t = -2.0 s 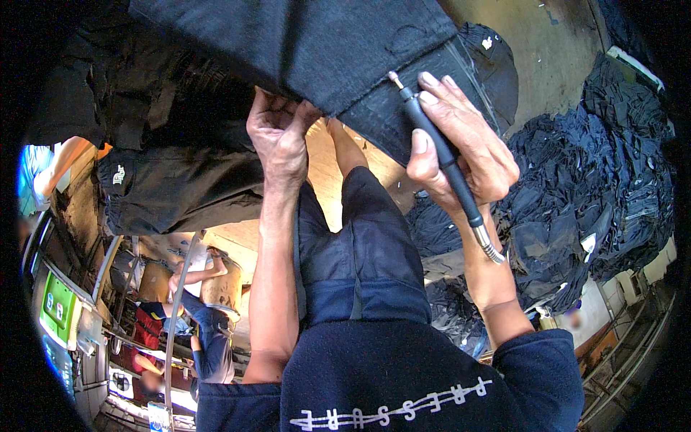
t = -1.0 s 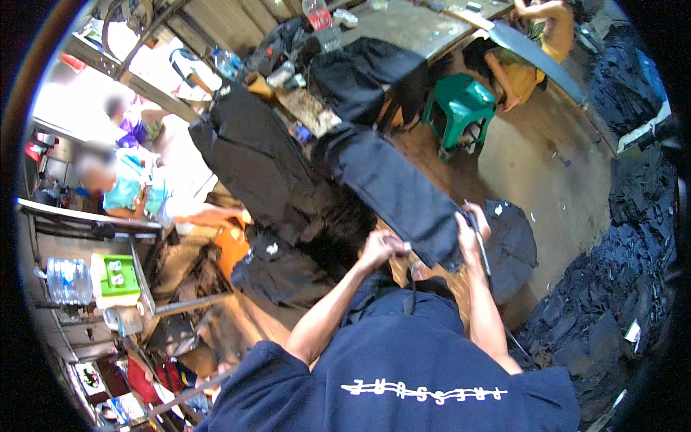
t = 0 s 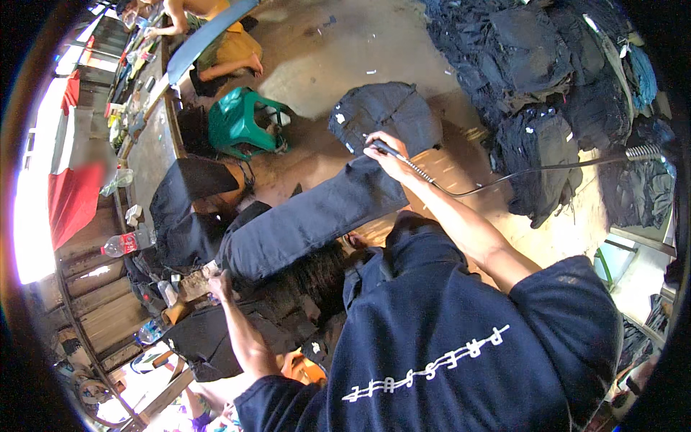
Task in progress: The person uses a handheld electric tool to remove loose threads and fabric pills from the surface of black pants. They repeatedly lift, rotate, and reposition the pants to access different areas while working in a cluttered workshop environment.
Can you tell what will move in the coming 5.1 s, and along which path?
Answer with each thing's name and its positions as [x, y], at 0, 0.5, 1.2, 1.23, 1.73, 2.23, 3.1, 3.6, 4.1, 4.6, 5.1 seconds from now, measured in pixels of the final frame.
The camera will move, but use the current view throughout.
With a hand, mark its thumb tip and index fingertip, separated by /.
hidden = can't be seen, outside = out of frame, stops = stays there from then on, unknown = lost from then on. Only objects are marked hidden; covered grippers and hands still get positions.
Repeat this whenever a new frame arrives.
black rotary tool handpiece: [393, 154] [505, 119] [456, 195] [456, 196] [458, 193] [474, 224] [368, 275] [356, 311] [343, 317] [320, 295] [323, 231]
black pants with white logo: [308, 221] [392, 180] [342, 322] [346, 328] [377, 386] [351, 357] stops
left hand: [227, 266]/[218, 272] [337, 212]/[333, 208] [371, 314]/[360, 317] [374, 319]/[365, 321] [357, 421]/[353, 423] [370, 318]/[353, 323] [356, 284]/[359, 268] [351, 315]/[352, 303] [338, 324]/[333, 312] [330, 306]/[315, 297] [422, 333]/[415, 338]
right hand: [367, 151]/[370, 143] [475, 107]/[478, 101] [433, 205]/[430, 198] [432, 205]/[429, 198] [431, 204]/[427, 197] [446, 227]/[439, 218] [653, 264]/[674, 245] unknown

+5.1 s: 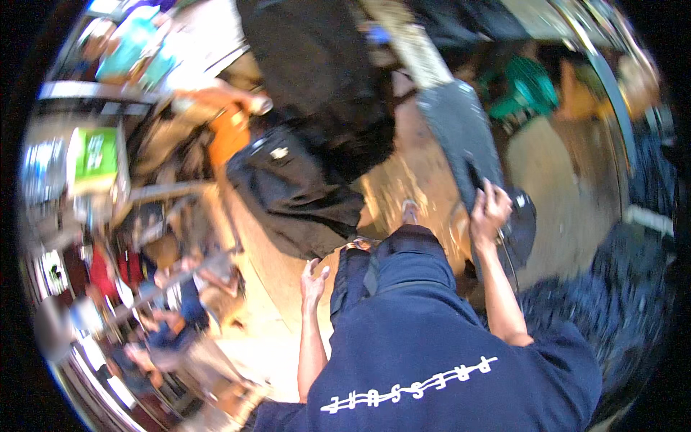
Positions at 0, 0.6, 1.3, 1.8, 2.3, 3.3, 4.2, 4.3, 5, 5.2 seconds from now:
black rotary tool handpiece: [482, 190] hidden hidden hidden hidden hidden [490, 174] [489, 173] [487, 247] [486, 228]
black pants with white logo: [294, 194] [294, 194] [283, 169] [287, 169] [273, 160] [289, 171] [310, 194] [310, 194] hidden hidden
left hand: [330, 268]/[318, 258] [321, 180]/[293, 183] [300, 171]/[285, 180] [298, 161]/[287, 170] [290, 146]/[263, 140] [281, 161]/[261, 154] [309, 211]/[307, 207] [316, 202]/[313, 196] [475, 177]/[483, 170] [515, 174]/[520, 168]
right hand: [481, 193]/[488, 180] [353, 164]/[337, 135] [285, 164]/[269, 150] [288, 158]/[273, 146] [303, 161]/[311, 140] [342, 207]/[352, 193] [478, 177]/[494, 166] [477, 174]/[489, 162] [486, 230]/[488, 243] [487, 208]/[492, 226]

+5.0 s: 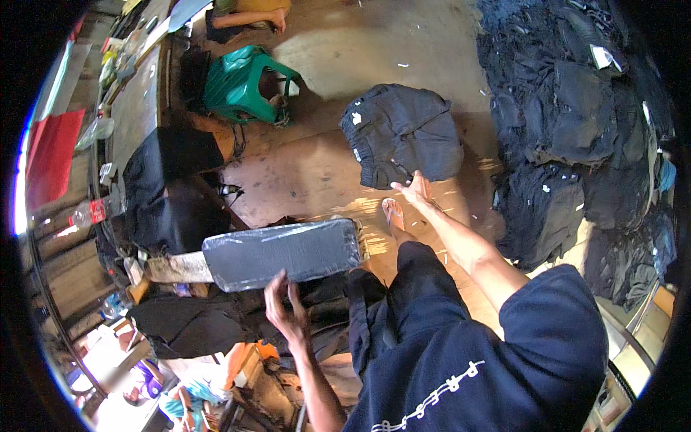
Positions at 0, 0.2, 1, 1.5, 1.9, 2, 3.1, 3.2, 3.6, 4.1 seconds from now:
black rotary tool handpiece: [416, 184] [391, 182] [409, 191] [379, 281] [262, 295] [257, 291] [266, 300] [259, 289] [240, 270] [255, 253]
black pants with white logo: [402, 135] [403, 135] [384, 150] [381, 231] [309, 263] [296, 272] outside stops
left hand: [290, 285]/[282, 274] [293, 215]/[287, 202] [379, 179]/[362, 142] [326, 199]/[355, 186] [216, 236]/[225, 214] [208, 240]/[191, 227] [255, 294]/[260, 281] [246, 287]/[251, 278] [227, 270]/[229, 259] [235, 259]/[231, 227]
right hand: [392, 186]/[413, 178] [367, 178]/[392, 169] [405, 208]/[425, 206] [373, 275]/[385, 277] [245, 300]/[256, 293] [249, 296]/[259, 290] [283, 311]/[260, 290] [353, 371]/[382, 386] unknown

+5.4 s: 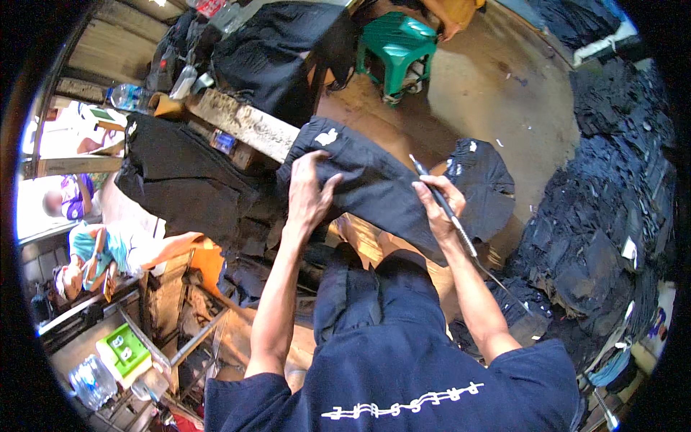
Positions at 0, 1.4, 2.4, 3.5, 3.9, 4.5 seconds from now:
black rotary tool handpiece: [441, 201] [359, 189] [362, 187] [369, 184] [370, 182] [372, 179]
black pants with white logo: [373, 184] [347, 165] [354, 168] stops
left hand: [339, 176]/[324, 152] [332, 174]/[310, 148] [334, 173]/[307, 149] [335, 174]/[307, 145] [335, 177]/[308, 148] [334, 177]/[332, 157]
right hand: [418, 187]/[422, 180] [349, 182]/[343, 169] [353, 177]/[348, 167] [355, 174]/[354, 164] [356, 171]/[356, 162] [359, 167]/[359, 156]

